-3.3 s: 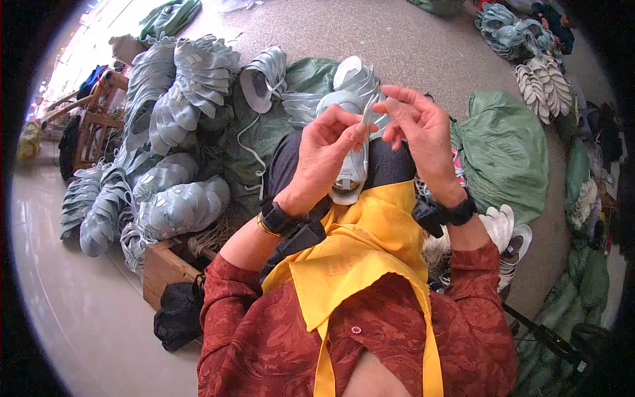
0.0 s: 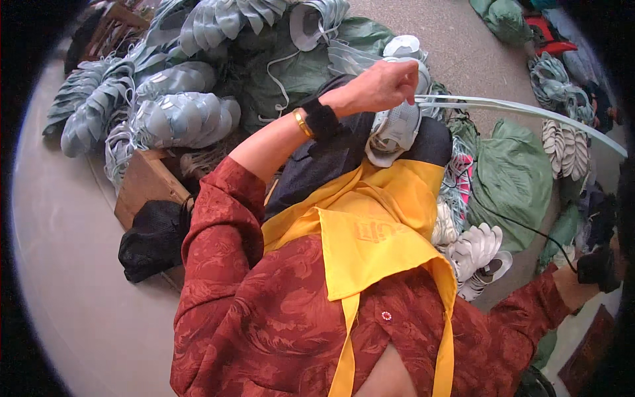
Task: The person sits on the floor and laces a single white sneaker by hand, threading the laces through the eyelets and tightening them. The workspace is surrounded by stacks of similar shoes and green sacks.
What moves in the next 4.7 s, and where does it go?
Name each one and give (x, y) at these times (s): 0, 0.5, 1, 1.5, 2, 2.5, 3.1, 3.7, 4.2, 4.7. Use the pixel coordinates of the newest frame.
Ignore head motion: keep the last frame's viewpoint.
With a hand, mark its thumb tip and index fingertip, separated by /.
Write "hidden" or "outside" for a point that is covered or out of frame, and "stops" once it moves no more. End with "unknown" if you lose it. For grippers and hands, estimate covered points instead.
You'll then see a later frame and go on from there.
pale blue-white sneaker: (397, 117) (397, 117) (397, 117) (397, 117) (394, 111) (394, 112) (390, 113) stops
pale blue shoelace: (486, 102) (498, 117) (510, 134) (395, 99) (370, 98) (401, 101) (399, 102) (398, 102) (400, 103) (406, 107)
left hand: (411, 88)/(411, 85) (418, 84)/(414, 78) (413, 101)/(406, 88) (323, 76)/(316, 73) (225, 92)/(222, 89) (391, 94)/(389, 88) (392, 94)/(385, 93) (395, 93)/(390, 94) (392, 105)/(386, 89) (388, 102)/(381, 90)

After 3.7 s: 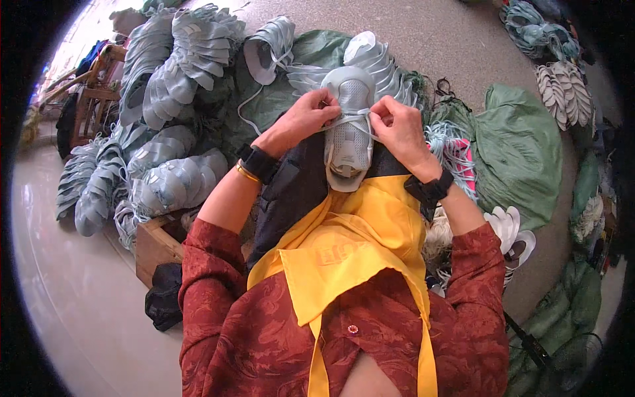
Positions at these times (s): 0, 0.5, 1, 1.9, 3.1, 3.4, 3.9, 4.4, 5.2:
left hand: (342, 110)/(339, 112) (345, 123)/(334, 108) (340, 121)/(328, 112) (308, 126)/(302, 123) (113, 166)/(112, 168) (119, 135)/(118, 136) (286, 154)/(282, 158) (324, 119)/(318, 120) (325, 120)/(324, 118)
right hand: (372, 115)/(376, 112) (372, 134)/(379, 133) (393, 145)/(400, 144) (421, 136)/(422, 133) (524, 202)/(524, 198) (504, 176)/(503, 178) (414, 154)/(408, 154) (375, 115)/(372, 105) (378, 118)/(378, 114)

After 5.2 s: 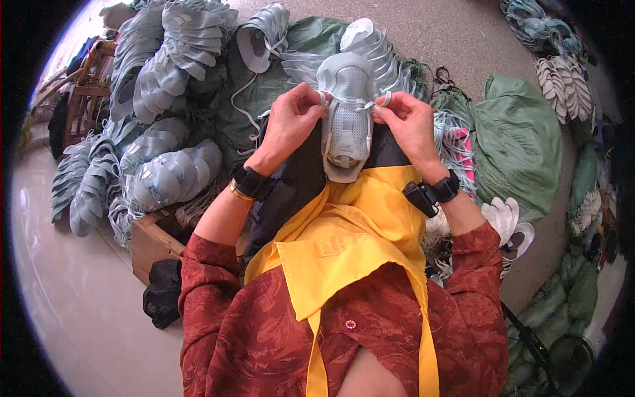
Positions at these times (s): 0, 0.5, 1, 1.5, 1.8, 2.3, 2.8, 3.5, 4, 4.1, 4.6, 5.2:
pale blue shoelace: (350, 103) (348, 103) (348, 103) (349, 103) (349, 103) (351, 105) (348, 106) (335, 108) (374, 113) (395, 117) (361, 101) (395, 100)
left hand: (322, 108)/(321, 106) (324, 101)/(321, 101) (321, 107)/(319, 104) (326, 106)/(317, 103) (330, 107)/(320, 102) (332, 115)/(324, 103) (331, 118)/(327, 106) (328, 115)/(327, 105) (325, 113)/(323, 106) (325, 113)/(322, 107) (342, 110)/(345, 99) (363, 106)/(362, 102)
right hand: (377, 106)/(377, 103) (376, 108)/(375, 105) (376, 108)/(376, 105) (377, 106)/(380, 104) (370, 114)/(379, 107) (374, 116)/(376, 106) (375, 116)/(372, 110) (339, 112)/(340, 106) (414, 116)/(416, 126) (478, 131)/(474, 140) (420, 111)/(409, 118) (470, 83)/(449, 77)

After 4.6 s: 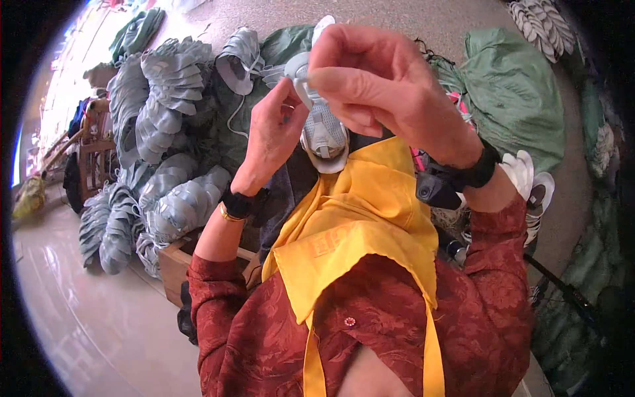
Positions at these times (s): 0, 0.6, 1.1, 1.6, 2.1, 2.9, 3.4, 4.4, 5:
pale blue shoelace: (304, 91) (339, 80) (343, 101) (305, 107) (317, 109) stops
left hand: (307, 106)/(306, 96) (324, 96)/(321, 93) (293, 89)/(294, 95) (185, 146)/(186, 150) (259, 135)/(250, 136) (304, 109)/(301, 99) (300, 101)/(295, 99) (310, 116)/(300, 113) (311, 119)/(300, 117)
right hand: (312, 77)/(314, 87) (381, 32)/(363, 38) (445, 70)/(442, 74) (506, 113)/(507, 120) (430, 109)/(429, 105) (358, 119)/(361, 117) (356, 122)/(359, 120) (349, 105)/(349, 96) (336, 99)/(340, 96)

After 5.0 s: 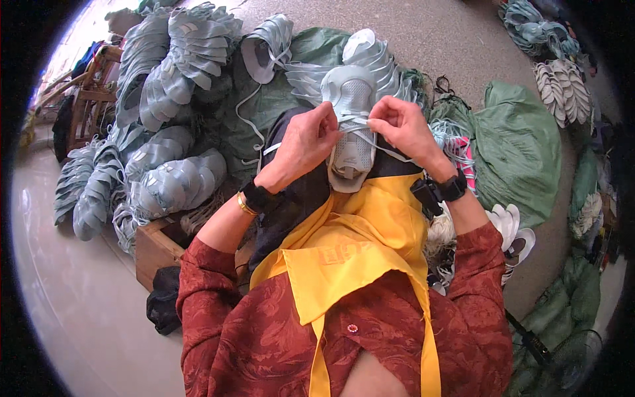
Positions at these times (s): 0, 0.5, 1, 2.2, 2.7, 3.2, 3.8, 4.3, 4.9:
left hand: (340, 133)/(330, 128) (319, 141)/(309, 137) (315, 133)/(307, 131) (214, 144)/(210, 144) (134, 157)/(131, 157) (144, 142)/(142, 144) (248, 160)/(243, 163) (319, 127)/(315, 127) (321, 129)/(317, 128)
right hand: (370, 121)/(373, 119) (376, 142)/(382, 137) (391, 142)/(395, 143) (470, 166)/(468, 159) (509, 178)/(507, 173) (491, 179)/(490, 181) (436, 158)/(429, 154) (384, 120)/(380, 117) (377, 131)/(376, 127)

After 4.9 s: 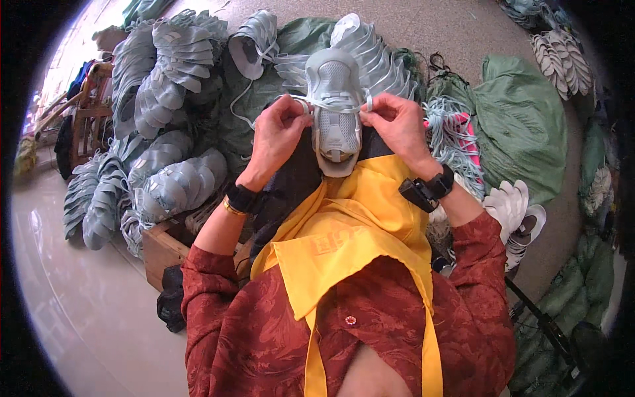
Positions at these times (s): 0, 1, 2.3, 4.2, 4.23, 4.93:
pale blue shoelace: (335, 104) (334, 103) (334, 103) (364, 100) (367, 101) (363, 113)
left hand: (307, 116)/(303, 116) (306, 111)/(303, 112) (320, 121)/(310, 110) (314, 109)/(311, 103) (313, 109)/(310, 103) (315, 102)/(313, 109)
right hand: (365, 112)/(364, 108) (367, 111)/(366, 109) (366, 116)/(368, 104) (391, 93)/(392, 101) (414, 88)/(412, 101) (432, 91)/(430, 100)

